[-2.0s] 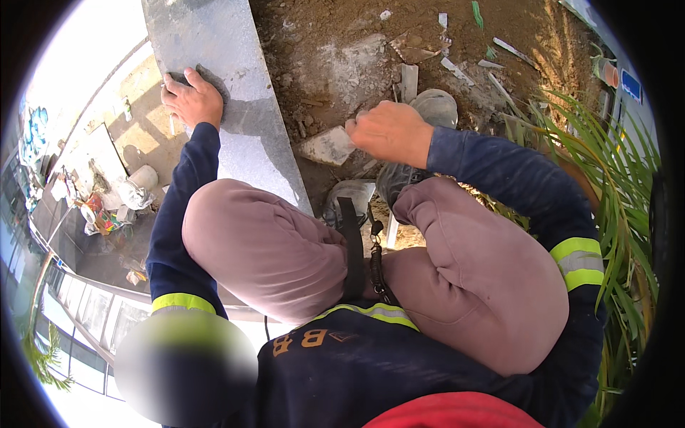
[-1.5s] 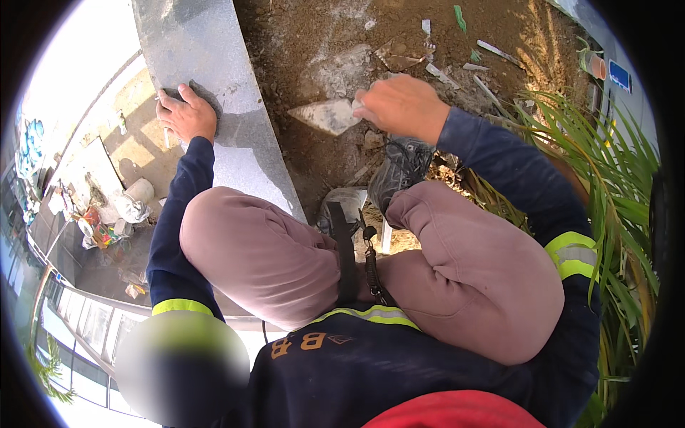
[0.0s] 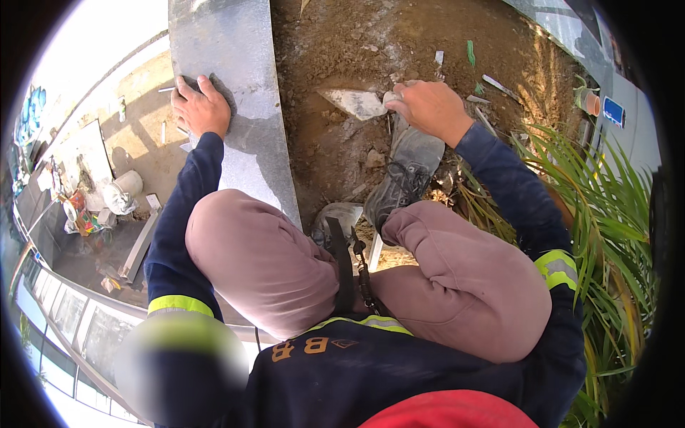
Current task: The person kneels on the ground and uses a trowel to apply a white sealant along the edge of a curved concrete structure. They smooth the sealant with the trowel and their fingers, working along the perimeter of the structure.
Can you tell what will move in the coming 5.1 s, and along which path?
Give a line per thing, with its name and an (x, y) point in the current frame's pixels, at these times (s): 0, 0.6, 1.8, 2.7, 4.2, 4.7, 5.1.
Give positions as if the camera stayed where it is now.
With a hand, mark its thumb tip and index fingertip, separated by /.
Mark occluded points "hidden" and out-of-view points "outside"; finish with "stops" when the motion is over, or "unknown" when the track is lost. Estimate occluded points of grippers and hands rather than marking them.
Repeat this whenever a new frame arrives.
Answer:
pointed metal trowel: (364, 104) (351, 108) (326, 71) outside (309, 0) outside (375, 50)
right hand: (389, 106)/(403, 99) (377, 113)/(389, 106) (338, 75)/(346, 73) (356, 8)/(352, 2) (307, 16)/(314, 25) (345, 8)/(355, 9) (403, 73)/(402, 56)

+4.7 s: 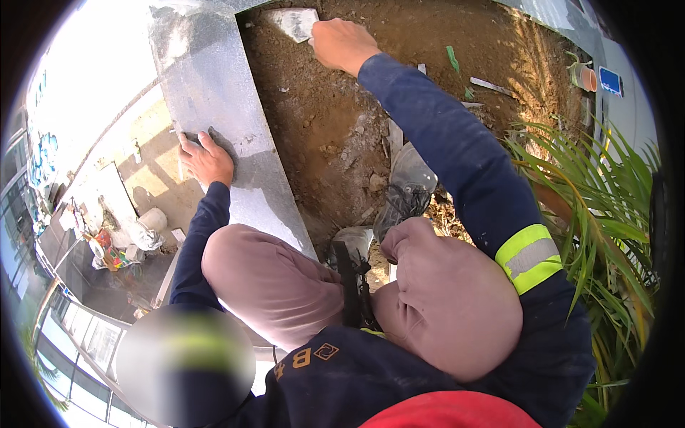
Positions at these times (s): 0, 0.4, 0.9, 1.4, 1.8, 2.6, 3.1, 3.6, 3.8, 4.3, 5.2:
pointed metal trowel: (301, 25) (359, 78) (391, 45) (424, 39) (460, 34) (408, 61) (345, 84) (358, 104) (364, 145) (375, 242) (383, 208)
left hand: (202, 132)/(180, 134) (202, 133)/(180, 134) (200, 133)/(179, 133) (198, 136)/(178, 136) (201, 131)/(180, 132) (204, 131)/(181, 132) (239, 168)/(214, 156) (256, 177)/(223, 164) (254, 169)/(223, 157) (288, 239)/(252, 213) (300, 241)/(256, 224)
right hand: (322, 42)/(332, 39) (389, 97)/(386, 80) (421, 65)/(415, 50) (441, 61)/(443, 51) (463, 41)/(455, 51) (418, 83)/(425, 82) (367, 124)/(367, 103) (364, 123)/(362, 103) (382, 139)/(389, 119) (390, 280)/(394, 261) (388, 227)/(401, 221)

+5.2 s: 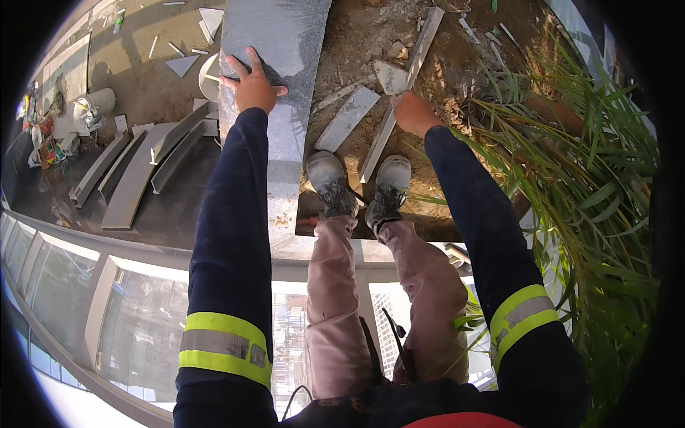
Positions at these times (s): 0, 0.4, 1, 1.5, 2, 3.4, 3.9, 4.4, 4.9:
pointed metal trowel: (393, 81) (394, 74) (381, 37) (339, 25) (369, 22) (347, 61) (339, 27) (330, 31) (332, 71)
left hand: (286, 88)/(249, 49) (288, 88)/(253, 47) (280, 96)/(239, 68) (291, 111)/(268, 70) (281, 97)/(260, 61) (277, 96)/(255, 60) stops
right hand: (393, 100)/(405, 104) (400, 91)/(419, 102) (400, 58)/(409, 53) (353, 42)/(360, 45) (359, 56)/(361, 53) (360, 92)/(353, 78) (364, 64)/(368, 48) (350, 70)/(347, 54) (359, 95)/(353, 88)

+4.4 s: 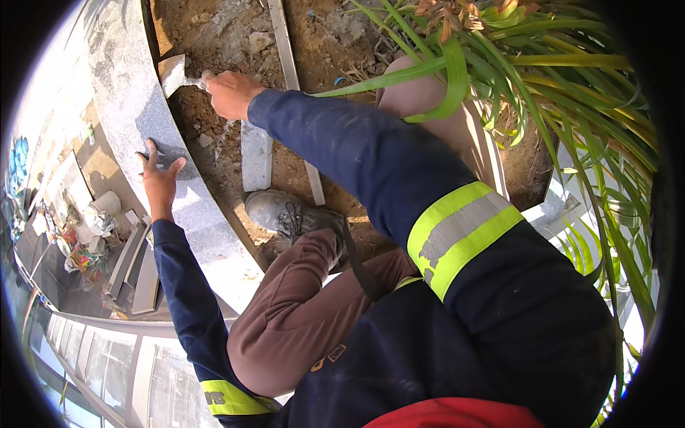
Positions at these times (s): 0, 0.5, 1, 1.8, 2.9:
pointed metal trowel: (177, 75) (195, 110) (205, 147) (194, 86) (200, 42)
right hand: (220, 94)/(215, 80) (237, 114)/(233, 110) (250, 130)/(242, 124) (233, 118)/(239, 107) (204, 60)/(225, 66)

